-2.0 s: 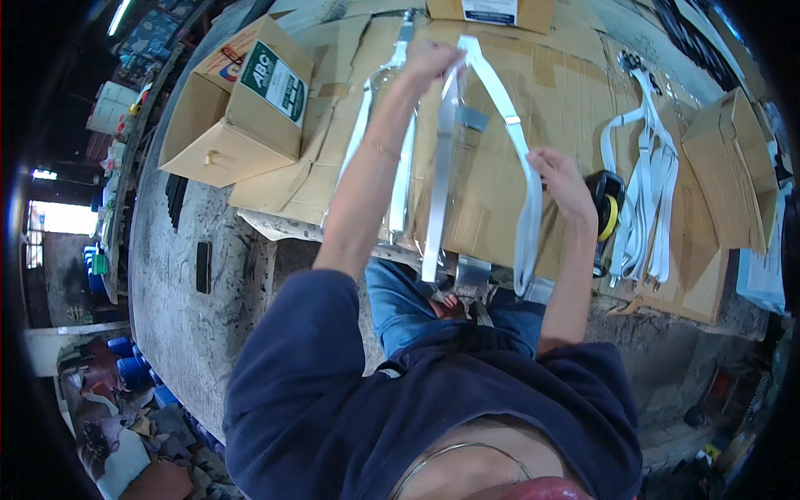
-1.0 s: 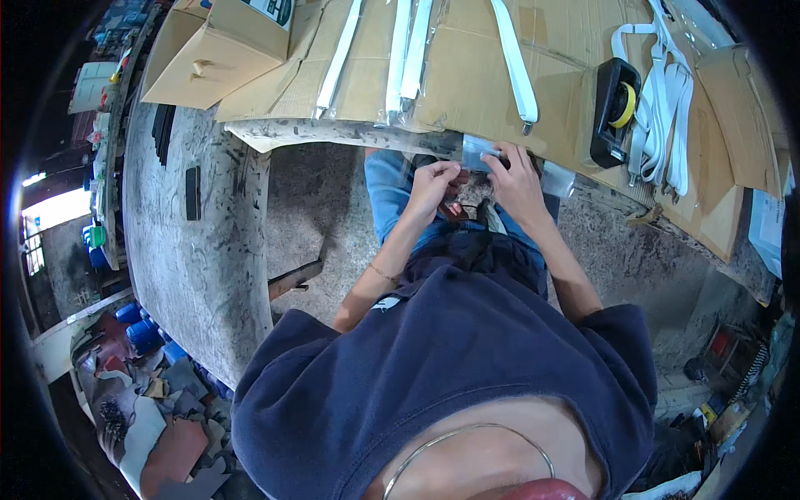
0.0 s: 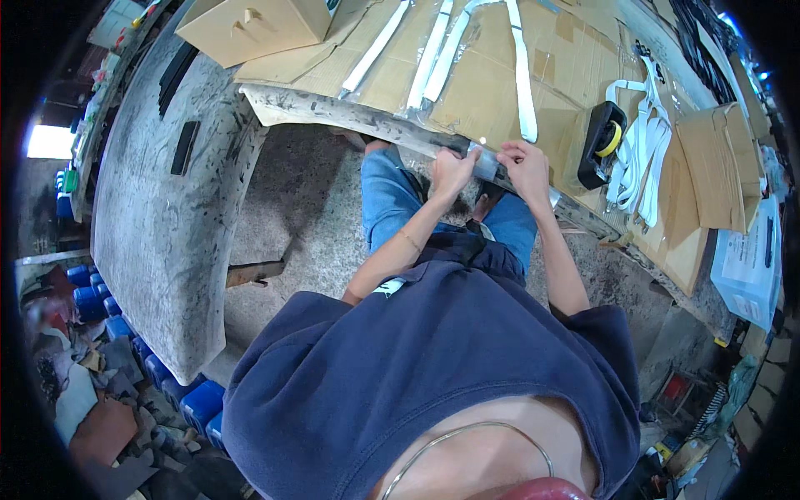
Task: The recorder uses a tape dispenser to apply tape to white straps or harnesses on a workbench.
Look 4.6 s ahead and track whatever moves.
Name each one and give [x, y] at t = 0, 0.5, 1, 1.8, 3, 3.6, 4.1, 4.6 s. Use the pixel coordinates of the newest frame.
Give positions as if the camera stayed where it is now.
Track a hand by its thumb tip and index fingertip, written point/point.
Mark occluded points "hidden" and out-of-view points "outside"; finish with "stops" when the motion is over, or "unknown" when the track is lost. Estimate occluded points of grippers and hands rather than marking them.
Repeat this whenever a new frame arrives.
long clear plastic sleeve: [490, 160] [547, 134] [536, 162] [511, 217] [520, 196] [503, 180] [425, 157] [484, 168]
left hand: [479, 153]/[459, 164] [481, 145]/[459, 158] [503, 192]/[500, 187] [519, 148]/[494, 133] [538, 153]/[521, 134] [508, 133]/[507, 126] [294, 40]/[305, 68] [288, 140]/[265, 145]
right hand: [500, 156]/[503, 150] [604, 141]/[607, 133] unknown

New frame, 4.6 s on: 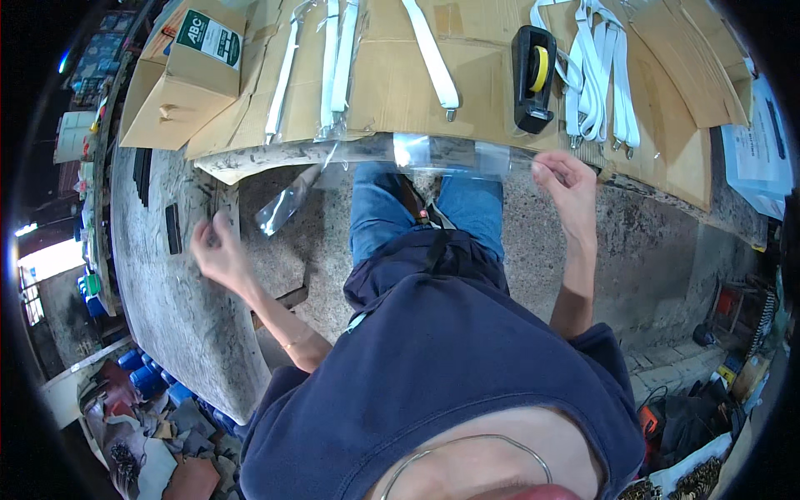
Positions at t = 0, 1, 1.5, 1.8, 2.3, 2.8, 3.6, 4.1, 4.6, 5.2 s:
white Y-shaped suspenders: [428, 44] [428, 44] [428, 44] [428, 44] [428, 44] [428, 44] [428, 44] [403, 35] [383, 24] [392, 24]
long clear plastic sleeve: [406, 160] [432, 178] [460, 173] [452, 174] [452, 168] [455, 169] [433, 171] [438, 169] [439, 171] [440, 154]
left hand: [227, 209]/[214, 219] [503, 168]/[480, 120] [498, 162]/[478, 119] [472, 126]/[430, 104] [462, 134]/[444, 109] [459, 147]/[460, 145] [433, 135]/[431, 137] [438, 137]/[435, 136] [438, 137]/[435, 137] [442, 119]/[444, 118]
right hand: [535, 168]/[532, 159] [486, 171]/[482, 160] [482, 162]/[489, 133] [471, 167]/[478, 139] [465, 166]/[477, 133] [471, 153]/[475, 137] [455, 121]/[464, 113] [452, 112]/[465, 106] [446, 101]/[447, 100] [443, 104]/[444, 102]

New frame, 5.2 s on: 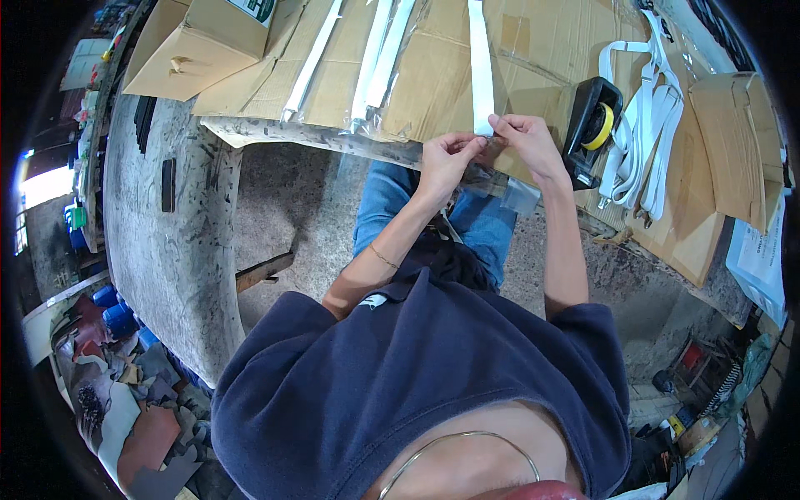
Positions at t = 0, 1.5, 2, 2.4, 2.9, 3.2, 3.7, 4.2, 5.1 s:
white Y-shaped suspenders: [481, 56] [478, 30] [488, 9] [486, 3] [498, 4] [489, 4] [498, 1] outside outside
long clear plastic sleeve: [469, 177] [479, 148] [480, 133] [482, 118] [477, 117] [479, 119] [481, 114] [490, 104] [463, 75]
left hand: [480, 142]/[482, 140] [484, 76]/[466, 68] [490, 54]/[472, 50] [489, 26]/[469, 21] [493, 29]/[477, 18] [496, 25]/[475, 9] [500, 18]/[479, 10] outside outside
right hand: [486, 128]/[486, 123] [484, 41]/[484, 46] [483, 10]/[481, 15] [486, 6]/[485, 12] outside outside outside outside outside

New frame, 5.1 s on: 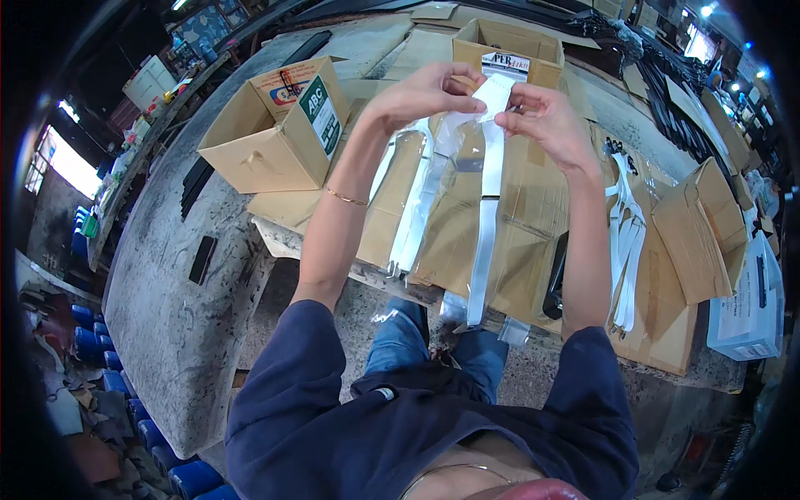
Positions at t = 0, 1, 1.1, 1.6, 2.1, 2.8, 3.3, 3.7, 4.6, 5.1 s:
white Y-shaped suspenders: [492, 137] [402, 231] [374, 243] [340, 244] [336, 263] [376, 245] [432, 222] [415, 254] [427, 268] [403, 337]
long clear plastic sleeve: [485, 237] [463, 342] [450, 343] [385, 318] [345, 323] [388, 312] [440, 298] [443, 301] [453, 311] [421, 336]
left hand: [482, 109]/[484, 102] [401, 228]/[389, 198] [378, 247]/[364, 220] [342, 232]/[344, 208] [345, 231]/[337, 227] [382, 202]/[384, 189] [417, 208]/[398, 190] [386, 232]/[382, 177] [396, 267]/[389, 262] [380, 348]/[380, 348]
right hand: [499, 121]/[494, 96] [431, 199]/[409, 172] [395, 218]/[385, 177] [347, 227]/[352, 189] [357, 252]/[354, 240] [396, 251]/[383, 221] [428, 210]/[430, 172] [423, 238]/[422, 172] [434, 267]/[434, 211] [571, 296]/[569, 303]

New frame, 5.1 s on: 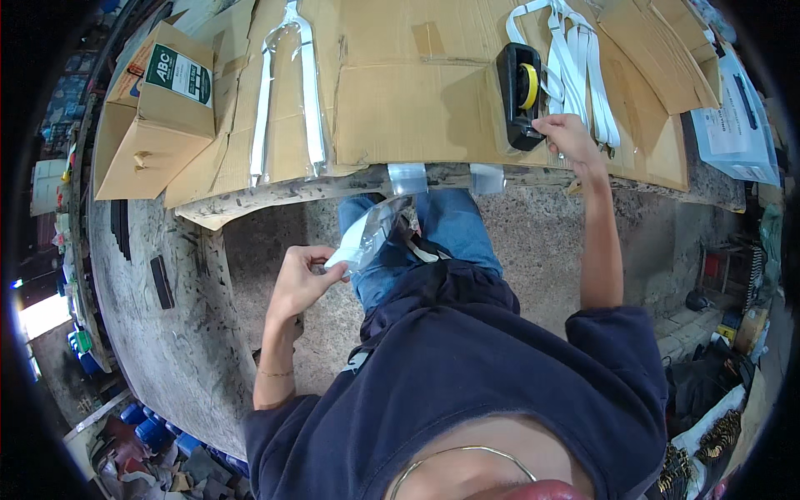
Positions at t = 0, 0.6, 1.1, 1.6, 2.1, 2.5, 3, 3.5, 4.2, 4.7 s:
white Y-shaped suspenders: [362, 240] [371, 249] [366, 253] [354, 247] [353, 249] [355, 248] [355, 248] [318, 195] [287, 139] [159, 179]
long clear plastic sleeve: [381, 229] [387, 234] [382, 237] hidden hidden hidden [368, 263] [349, 249] [383, 215] [236, 244]
left hand: [343, 266]/[345, 264] [358, 273]/[360, 272] [357, 268]/[360, 270] [358, 256]/[364, 256] [360, 259]/[364, 258] [363, 256]/[366, 254] [349, 255]/[351, 244] [318, 222]/[306, 204] [261, 124]/[260, 100] [142, 193]/[150, 165]
right hand: [536, 119]/[537, 127] [540, 144]/[545, 135] [532, 159]/[536, 133] [367, 252]/[367, 246] [367, 246]/[362, 239] [371, 248]/[364, 238] [356, 237]/[330, 202] [329, 202]/[317, 176] [92, 113]/[95, 104] [47, 214]/[48, 193]

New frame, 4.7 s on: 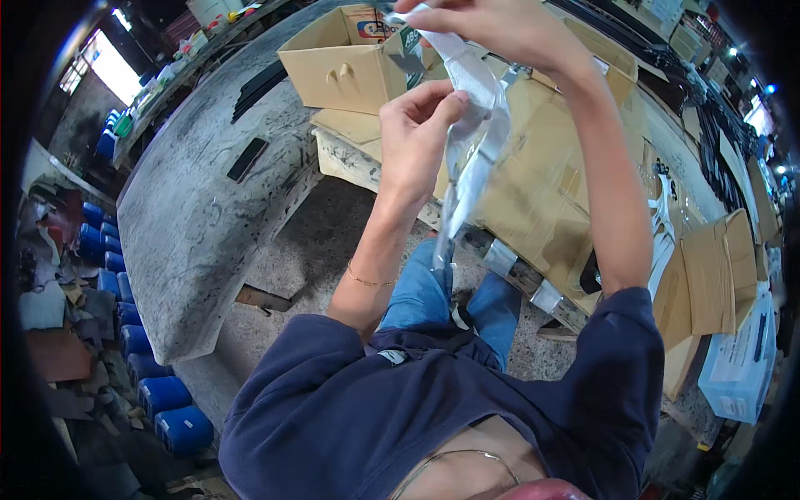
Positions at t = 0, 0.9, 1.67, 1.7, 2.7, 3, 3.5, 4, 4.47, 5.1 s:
white Y-shaped suspenders: [481, 106] [479, 136] [484, 143] [483, 143] [490, 149] [492, 146] [490, 131] [487, 103] [485, 105] [496, 123]
long clear plastic sleeve: [474, 175] [484, 187] [486, 197] [486, 197] [489, 200] [490, 200] [499, 187] [500, 169] [512, 181] [517, 187]
left hand: [459, 96]/[469, 93] [464, 113]/[468, 115] [473, 120]/[477, 125] [472, 119]/[476, 123] [480, 126]/[486, 127] [478, 132]/[485, 138] [482, 115]/[480, 109] [484, 86]/[472, 92] [488, 67]/[470, 86] [491, 98]/[490, 89]
right hand: [420, 17]/[412, 10] [492, 107]/[490, 96] [495, 120]/[495, 109] [492, 121]/[492, 110] [494, 126]/[482, 116] [508, 125]/[501, 115] [513, 111]/[491, 105] [496, 96]/[506, 78] [492, 90]/[514, 48] [507, 102]/[515, 38]

